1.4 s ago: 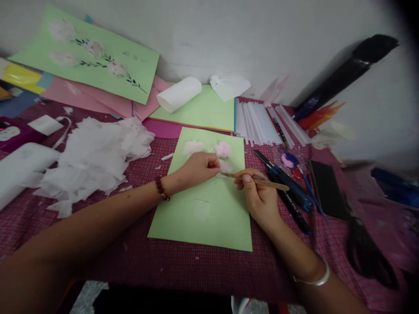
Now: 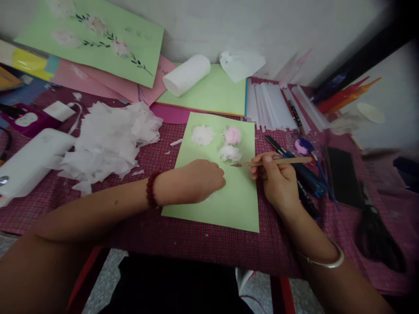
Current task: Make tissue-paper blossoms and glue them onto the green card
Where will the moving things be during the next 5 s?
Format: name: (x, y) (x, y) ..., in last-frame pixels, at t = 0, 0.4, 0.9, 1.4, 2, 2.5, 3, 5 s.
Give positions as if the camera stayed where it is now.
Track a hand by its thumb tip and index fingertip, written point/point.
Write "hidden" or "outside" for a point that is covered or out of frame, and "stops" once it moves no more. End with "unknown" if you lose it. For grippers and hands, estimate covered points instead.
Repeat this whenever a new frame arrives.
wooden stick tool: (272, 162) (266, 164) (277, 159) (264, 164) (261, 160) (262, 159) (262, 158) hidden
small white tissue square: (213, 193) (217, 180) (227, 173) (223, 179) (223, 179) (224, 182) (227, 160) hidden
left hand: (209, 186)/(210, 191) (211, 183)/(221, 179) (216, 177)/(216, 177) (213, 164)/(213, 161) (218, 194)/(222, 177) (216, 178)/(222, 178) (219, 159)/(218, 159) (129, 143)/(121, 151)
right hand: (265, 156)/(255, 162) (258, 160)/(250, 166) (270, 154)/(259, 160) (252, 159)/(246, 163) (252, 156)/(245, 158) stops

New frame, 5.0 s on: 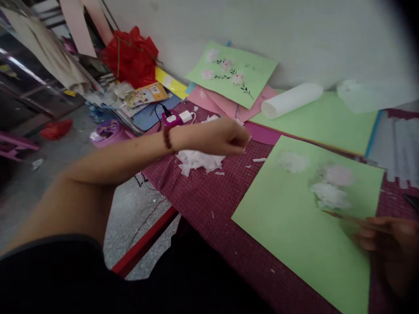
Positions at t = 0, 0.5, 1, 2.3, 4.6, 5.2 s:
wooden stick tool: hidden hidden (416, 239) outside (401, 240) outside
small white tissue square: hidden (186, 170) (249, 170) (325, 193) hidden hidden
small white tissue square: hidden hidden hidden hidden (216, 174) (337, 188)
left hand: (241, 149)/(234, 153) (184, 173)/(186, 170) (252, 169)/(248, 170) (313, 189)/(310, 192) (218, 176)/(209, 175) (333, 182)/(321, 185)

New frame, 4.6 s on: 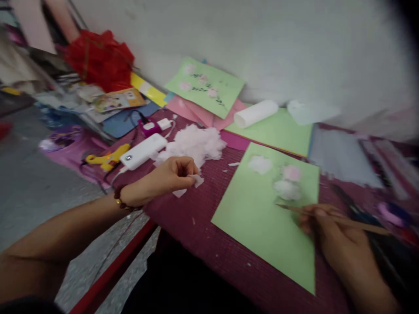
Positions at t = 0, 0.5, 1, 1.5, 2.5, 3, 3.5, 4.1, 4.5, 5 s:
wooden stick tool: (333, 219) (342, 218) (335, 211) (357, 220) (358, 226) (350, 224) (343, 223) (330, 216) (335, 215) (334, 223)
small white tissue square: (197, 181) (292, 185) (280, 185) (286, 193) hidden hidden hidden hidden hidden hidden
small white tissue square: hidden hidden hidden hidden hidden (181, 189) (188, 183) (291, 174) (292, 193) (290, 191)
left hand: (198, 182)/(190, 181) (288, 180)/(281, 183) (276, 181)/(275, 179) (284, 190)/(283, 191) (296, 141)/(301, 137) (209, 171)/(211, 174) (181, 185)/(183, 187) (281, 174)/(284, 172) (277, 188)/(280, 192) (277, 186)/(280, 191)
right hand: (312, 212)/(307, 217) (327, 209)/(316, 212) (325, 204)/(315, 203) (339, 208)/(327, 207) (337, 212)/(326, 211) unknown

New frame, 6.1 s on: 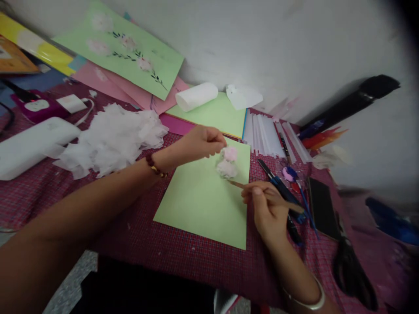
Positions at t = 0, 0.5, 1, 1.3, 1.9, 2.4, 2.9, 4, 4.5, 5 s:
wooden stick tool: (266, 194) (264, 190) (262, 186) (262, 184) (255, 179) (266, 188) (244, 196) hidden (255, 186) (259, 183)
small white tissue square: (113, 203) (113, 203) (113, 202) (201, 180) (218, 167) (222, 173) (224, 173) hidden hidden hidden
left hand: (223, 148)/(224, 152) (154, 156)/(151, 160) (115, 199)/(108, 201) (196, 178)/(194, 179) (219, 164)/(217, 165) (217, 170)/(221, 170) (221, 166)/(223, 167) (188, 177)/(180, 185) (137, 132)/(135, 135) (176, 158)/(171, 162)

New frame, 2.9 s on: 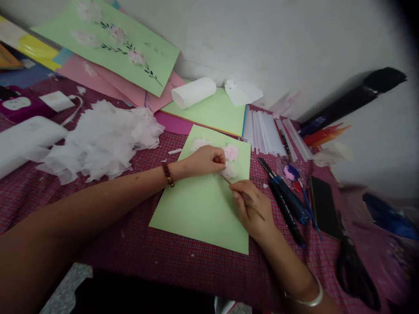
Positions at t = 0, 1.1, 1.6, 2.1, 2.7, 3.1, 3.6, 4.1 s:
wooden stick tool: (245, 199) hidden (257, 188) (261, 185) (266, 181) (264, 179) (275, 189) (256, 193)
small white tissue square: hidden hidden hidden (174, 160) (220, 165) (223, 168) (227, 179) (226, 172)
left hand: (221, 167)/(222, 167) (186, 180)/(177, 188) (129, 131)/(128, 135) (171, 160)/(166, 165) (213, 161)/(211, 166) (214, 168)/(212, 173) (222, 177)/(218, 179) (221, 159)/(215, 166)

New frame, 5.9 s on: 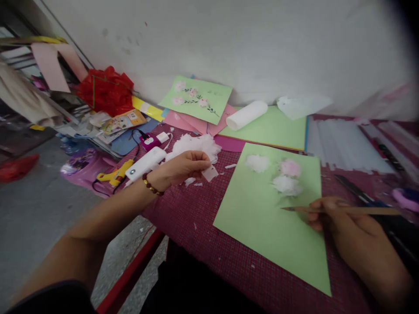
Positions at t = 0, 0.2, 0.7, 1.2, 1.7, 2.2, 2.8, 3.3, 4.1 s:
wooden stick tool: (340, 210) (339, 210) (338, 207) (363, 215) (341, 219) (346, 218) (360, 217) (338, 198) (352, 209)
small white tissue square: (210, 173) (235, 182) (259, 172) (261, 174) (263, 177) (262, 178) (262, 179) (272, 182) (285, 190)
left hand: (212, 165)/(207, 167) (237, 177)/(233, 176) (260, 178)/(260, 176) (260, 179)/(258, 177) (260, 181)/(258, 180) (260, 182)/(257, 181) (260, 182)/(257, 183) (268, 183)/(264, 184) (275, 187)/(277, 187)
right hand: (321, 201)/(311, 209) (326, 200)/(314, 207) (328, 198)/(317, 201) (345, 203)/(333, 207) (321, 208)/(313, 209) (325, 205)/(316, 209) (336, 203)/(326, 209) (327, 191)/(317, 196) (336, 197)/(325, 202)

